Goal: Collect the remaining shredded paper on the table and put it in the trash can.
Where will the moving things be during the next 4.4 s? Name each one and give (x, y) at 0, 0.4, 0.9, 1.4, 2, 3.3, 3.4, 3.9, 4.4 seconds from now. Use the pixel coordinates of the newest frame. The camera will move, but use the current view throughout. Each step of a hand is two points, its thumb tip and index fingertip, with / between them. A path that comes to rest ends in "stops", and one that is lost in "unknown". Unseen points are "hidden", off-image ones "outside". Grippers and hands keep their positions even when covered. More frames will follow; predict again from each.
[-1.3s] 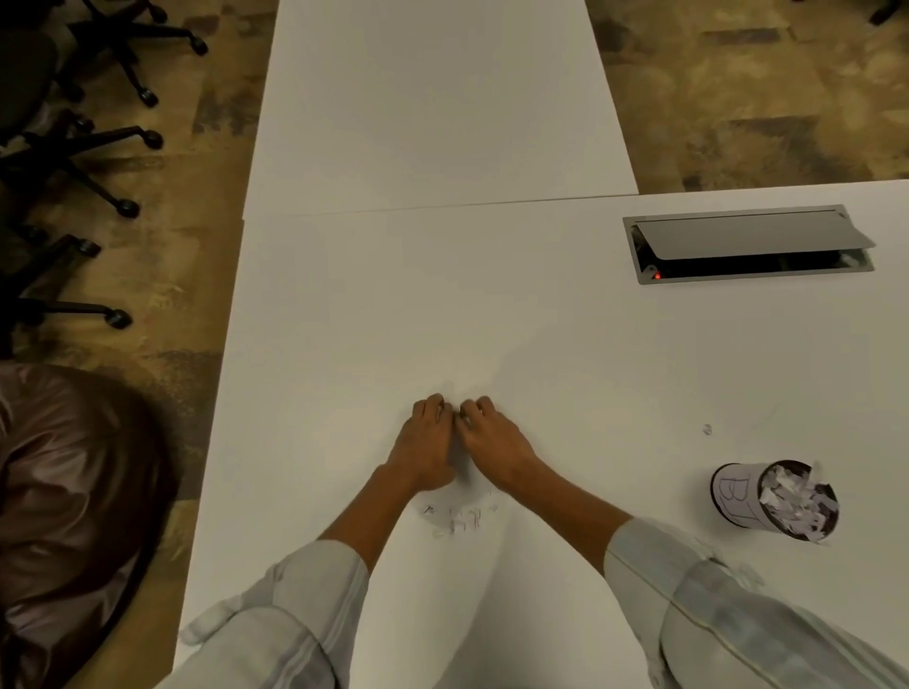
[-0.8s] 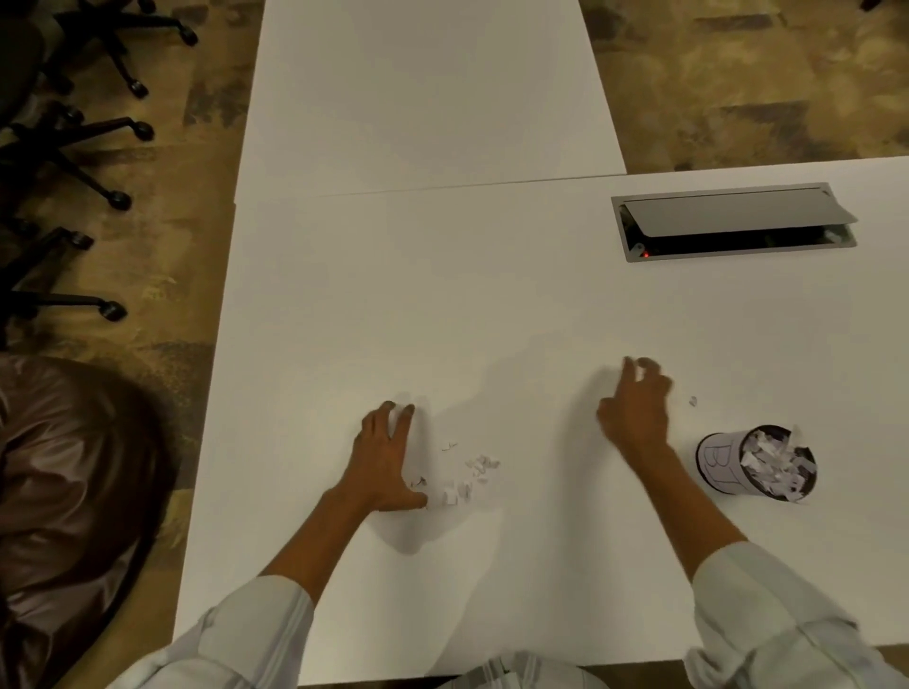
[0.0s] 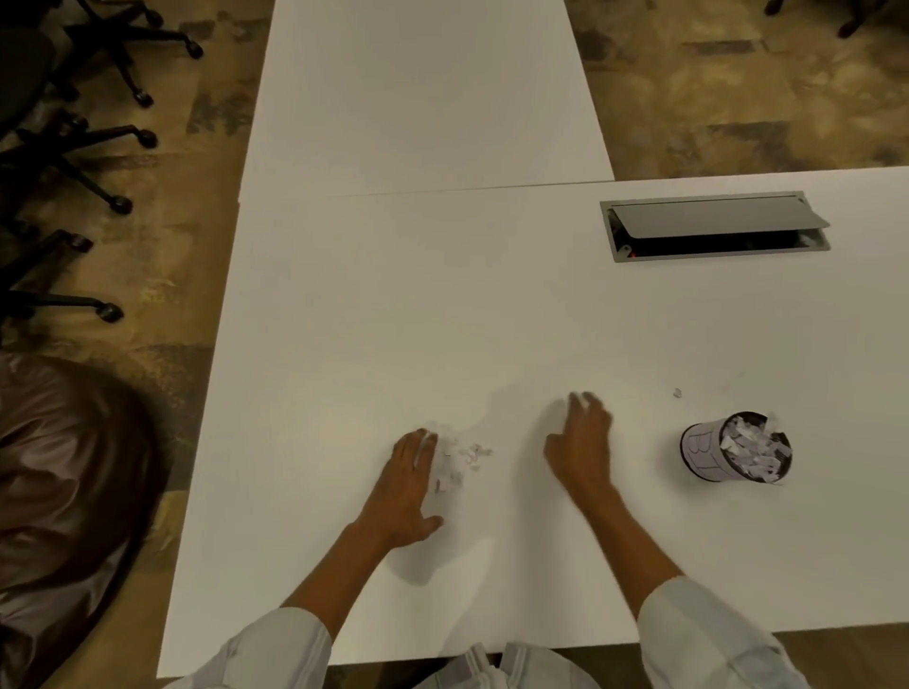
pile of shredded paper: (457, 465) (448, 468) (432, 474) (431, 469) (472, 477) (756, 446) (741, 442) (756, 446) (756, 446)
left hand: (449, 517)/(430, 432) (430, 516)/(412, 446) (433, 507)/(417, 451) (432, 487)/(432, 498) (453, 474)/(454, 472) (728, 442)/(745, 400) (722, 433)/(737, 393) (658, 411)/(676, 393) (449, 453)/(442, 422)
right hand: (562, 440)/(577, 399) (613, 422)/(649, 395) (466, 490)/(462, 431) (455, 516)/(441, 476) (483, 474)/(478, 474) (780, 444)/(766, 439) (745, 438)/(740, 441) (789, 433)/(785, 430) (684, 510)/(693, 492)

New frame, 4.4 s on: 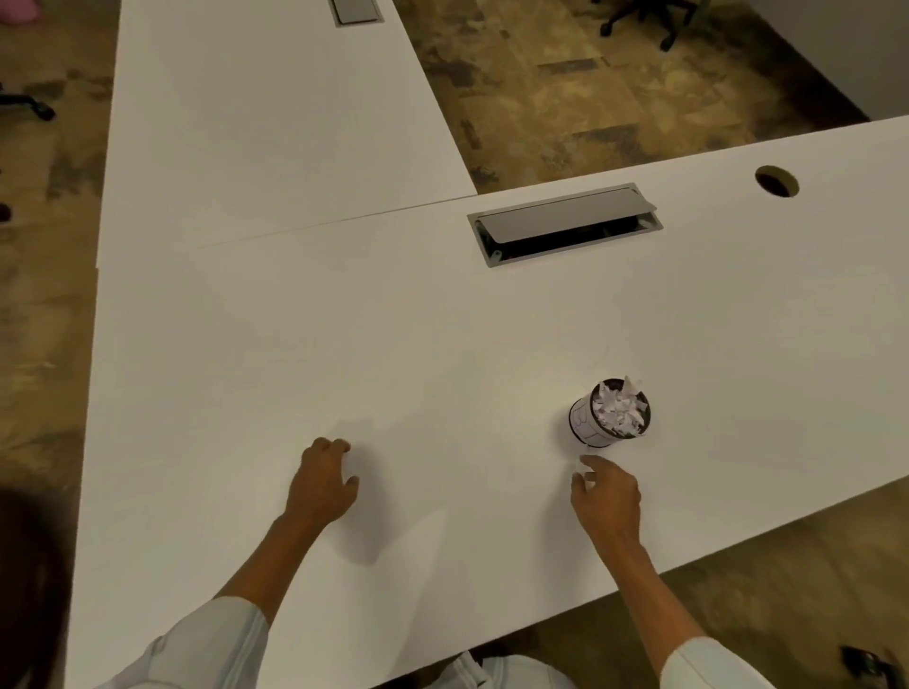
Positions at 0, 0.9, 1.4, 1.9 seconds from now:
small paper scrap: (347, 457) (424, 462) (476, 465) (620, 374)
left hand: (355, 479)/(345, 450) (344, 490)/(348, 497) (496, 460)/(505, 463) (607, 390)/(616, 372)
right hand: (577, 479)/(584, 461) (468, 474)/(461, 470) (505, 462)/(511, 454) (645, 393)/(648, 386)

